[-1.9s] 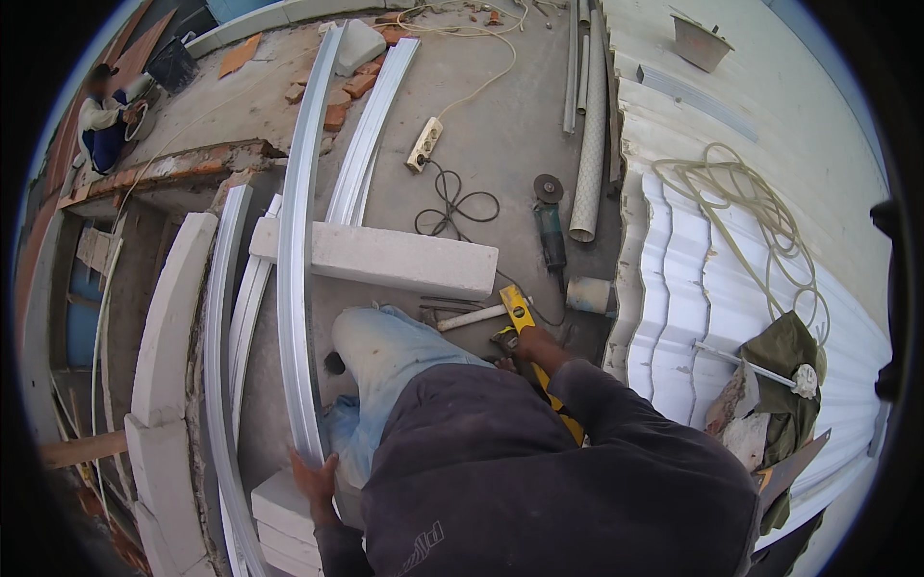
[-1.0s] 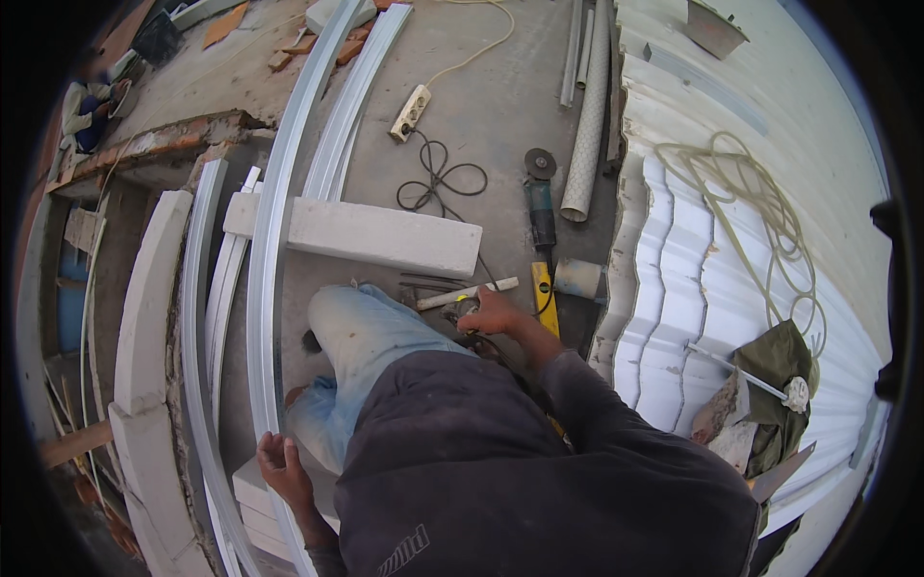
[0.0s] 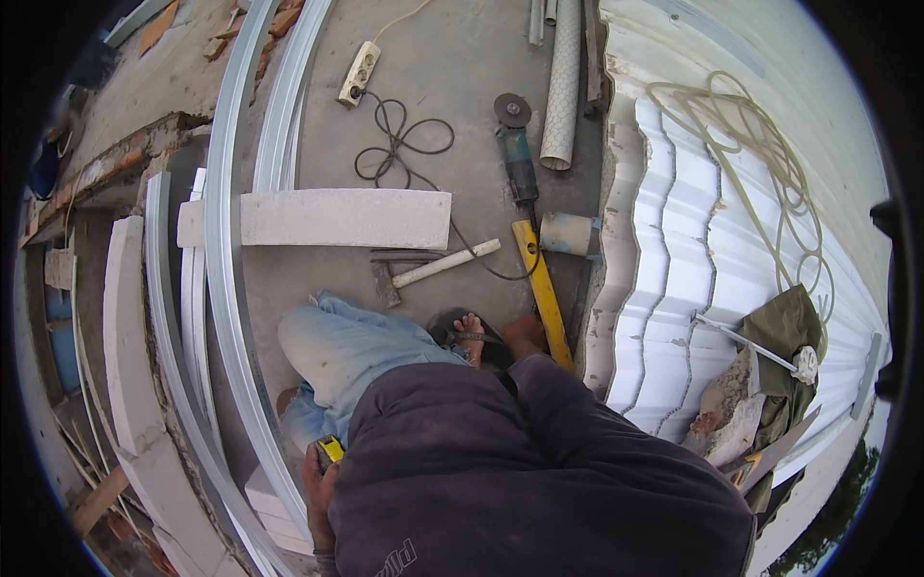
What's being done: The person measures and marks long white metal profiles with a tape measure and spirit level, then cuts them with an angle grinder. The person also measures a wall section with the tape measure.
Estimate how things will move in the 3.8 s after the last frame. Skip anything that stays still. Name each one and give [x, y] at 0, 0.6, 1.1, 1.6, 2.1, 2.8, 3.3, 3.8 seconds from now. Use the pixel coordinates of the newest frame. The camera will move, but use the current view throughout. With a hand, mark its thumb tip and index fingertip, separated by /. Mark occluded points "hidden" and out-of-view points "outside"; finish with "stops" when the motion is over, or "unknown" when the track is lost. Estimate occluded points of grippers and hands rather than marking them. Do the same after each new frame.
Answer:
yellow tape measure: [329, 453] [311, 433] [304, 352] [307, 307] [287, 281] [321, 346] [309, 455] [330, 470]
left hand: [339, 461]/[328, 448] [297, 425]/[291, 413] [292, 502]/[291, 493] [332, 561]/[330, 555] [449, 420]/[454, 414] [381, 457]/[387, 451] [291, 452]/[286, 426] [322, 463]/[333, 464]
right hand: [510, 327]/[515, 326] [347, 348]/[350, 324] [337, 301]/[323, 282] [345, 182]/[342, 166] [289, 289]/[299, 273] [300, 355]/[319, 346] [288, 449]/[286, 442] [281, 423]/[290, 421]

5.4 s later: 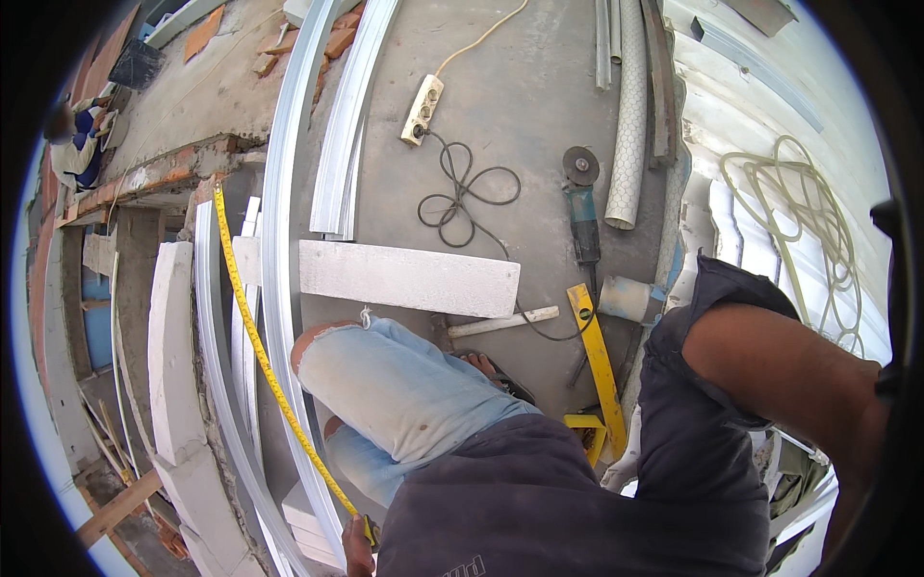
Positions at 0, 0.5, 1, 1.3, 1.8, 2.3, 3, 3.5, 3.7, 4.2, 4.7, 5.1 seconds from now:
long silver-white metal profile: [282, 346] [282, 346] [282, 346] [282, 346] [282, 346] [282, 346] [282, 346] [282, 346] [296, 325] [305, 343] [336, 334] [327, 335]
yellow tape measure: [368, 531] [331, 509] [289, 442] [286, 431] [281, 413] [292, 471] [311, 474] [333, 463] [342, 487] [361, 506] [361, 514] [353, 497]
black marker pen: hidden hidden hidden hidden hidden hidden [547, 369] [323, 356] [324, 330] [319, 337] [362, 346] [356, 354]
left hand: [354, 514]/[371, 520] [320, 491]/[331, 499] [285, 421]/[290, 431] [290, 389]/[292, 395] [281, 406]/[285, 401] [289, 457]/[293, 460] [306, 461]/[308, 461] [319, 449]/[333, 453] [333, 477]/[339, 472] [348, 504]/[355, 496] [350, 515]/[360, 510] [346, 490]/[350, 485]

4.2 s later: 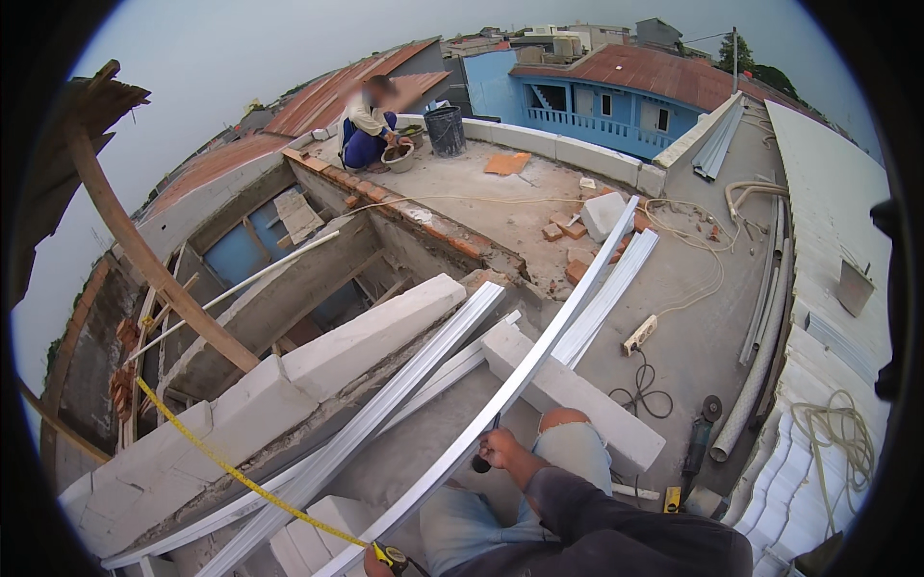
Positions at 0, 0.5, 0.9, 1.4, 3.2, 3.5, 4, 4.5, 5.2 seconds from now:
long silver-white metal profile: [487, 418] [511, 429] [495, 427] [496, 422] [489, 445] stops
yellow tape measure: [388, 557] [385, 561] [378, 548] [406, 533] [393, 517] stops
black marker pen: [495, 424] [511, 454] [496, 458] [464, 463] [553, 350] [524, 365] [499, 396] stops
left hand: [379, 547]/[393, 547] [374, 553]/[388, 557] [381, 539]/[385, 539] [407, 532]/[411, 526] [406, 516]/[389, 523] stops
right hand: [480, 434]/[481, 430] [501, 445]/[488, 441] [487, 454]/[475, 447] [453, 465]/[457, 474] [536, 354]/[537, 359] [517, 381]/[516, 380] [496, 409]/[499, 406] stops

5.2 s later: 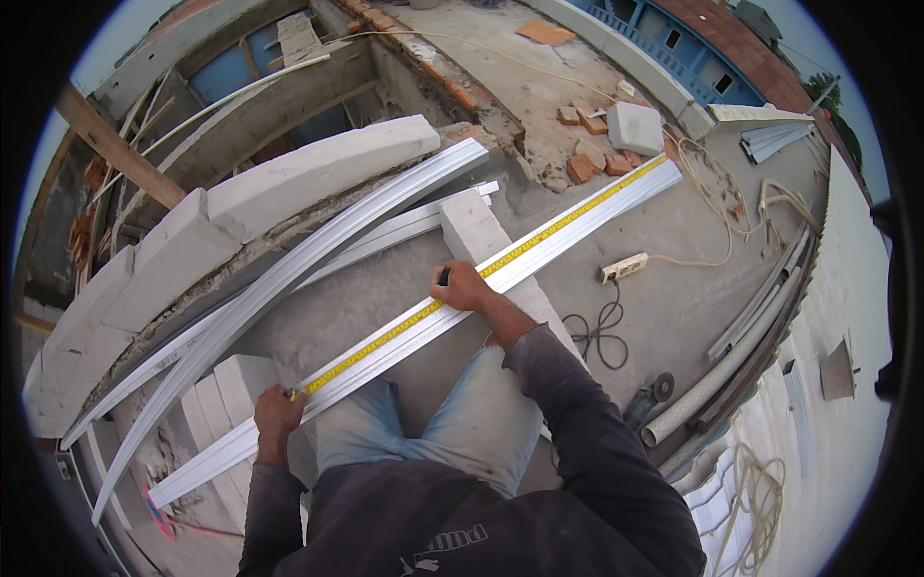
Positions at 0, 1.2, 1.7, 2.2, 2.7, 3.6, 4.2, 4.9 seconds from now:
long silver-white metal profile: [413, 332] [413, 332] [413, 332] [413, 332] [413, 332] [413, 332] [413, 332] [429, 308]
yellow tape measure: [289, 397] [315, 414] [421, 392] hidden hidden hidden hidden hidden
yellow spirit level: [575, 482] [575, 482] [575, 482] [576, 480] [562, 473] [342, 268] [411, 290] [423, 295]
black marker pen: [443, 276] [546, 424] hidden hidden hidden [420, 339] [473, 371] [459, 387]
left hand: [304, 394]/[286, 398] [325, 413]/[326, 414] [433, 390]/[420, 388] [488, 404]/[487, 415] [421, 361]/[421, 358] [400, 335]/[419, 312] [412, 284]/[400, 284] [403, 289]/[377, 277]
right hand: [433, 292]/[440, 288] [542, 431]/[541, 432] [552, 503]/[560, 508] [558, 491]/[568, 494] [550, 502]/[540, 491] [406, 359]/[446, 333] [471, 386]/[488, 370] [461, 402]/[478, 382]

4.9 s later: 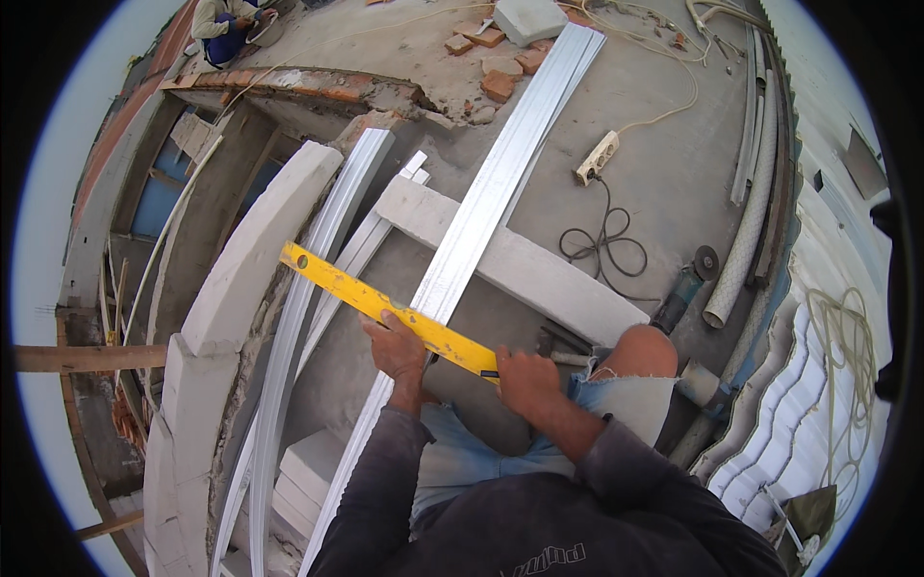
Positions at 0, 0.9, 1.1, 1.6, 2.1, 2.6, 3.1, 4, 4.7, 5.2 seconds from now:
long silver-white metal profile: [423, 313] [433, 305] [428, 301] [429, 296] [428, 296] [436, 298] [438, 281] [434, 280] [417, 313] [417, 313]
yellow spirit level: [397, 314] [416, 320] [412, 318] [414, 318] [413, 318] [418, 314] [691, 383] [609, 405] stops
black marker pen: [491, 374] [475, 299] [443, 300] [436, 305] [434, 305] [481, 335] hidden hidden hidden hidden
teal corded angle grinder: [681, 294] [681, 294] [681, 294] [681, 294] [681, 294] [681, 294] [681, 294] [683, 289] [758, 204] [595, 337]
left hand: [385, 312]/[358, 314] [391, 314]/[365, 314] [392, 313]/[366, 314] [394, 313]/[366, 314] [392, 312]/[365, 314] [399, 310]/[363, 309] [409, 398]/[370, 370] [405, 378]/[374, 349] [501, 353]/[469, 315] [560, 422]/[544, 395]
right hand: [500, 388]/[508, 359] [455, 305]/[460, 306] [436, 307]/[431, 298] [427, 311]/[426, 305] [433, 316]/[433, 311] [472, 334]/[482, 342] [649, 390]/[670, 400] [664, 298]/[675, 302] [732, 238]/[729, 213] [597, 350]/[575, 281]

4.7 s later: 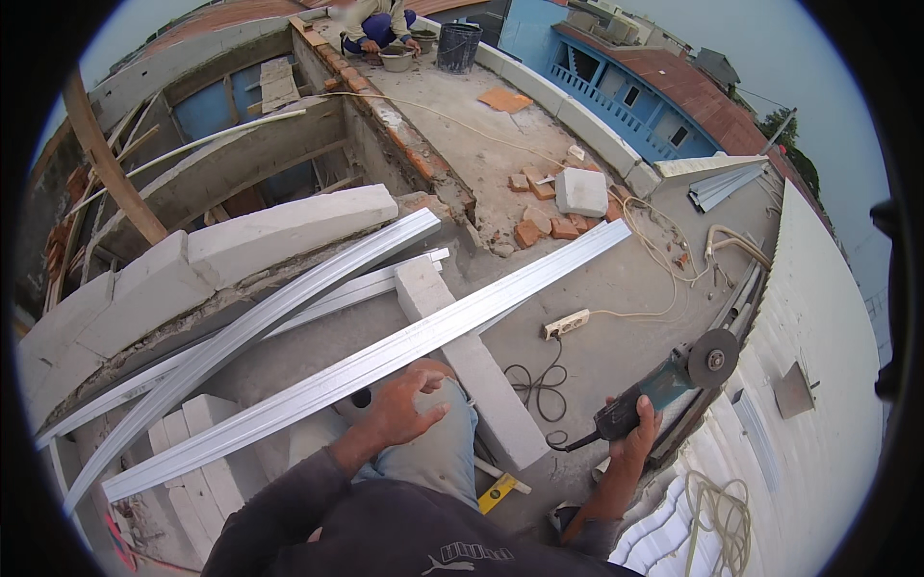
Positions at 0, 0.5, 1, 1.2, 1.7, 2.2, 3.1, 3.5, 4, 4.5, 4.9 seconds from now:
long silver-white metal profile: [378, 361] [378, 361] [378, 361] [378, 361] [378, 361] [378, 361] [385, 364] [396, 378] [405, 390] stops
teal corded angle grinder: [663, 387] [526, 413] [528, 448] [517, 454] [519, 492] [534, 508] [524, 432] [485, 403] [487, 420] stops
left hand: [444, 413]/[434, 377] [465, 478]/[460, 455] [463, 489]/[452, 470] [460, 492]/[450, 475] [457, 514]/[454, 498] [469, 534]/[467, 513] [379, 384]/[367, 360] [370, 402]/[369, 377] stops
right hand: [635, 403]/[641, 389] [525, 418]/[525, 381] [548, 427]/[540, 416] [530, 435]/[528, 423] [519, 479]/[534, 463] [560, 490]/[568, 475] [510, 438]/[519, 427] [477, 415]/[486, 397] [477, 428]/[488, 415] stops

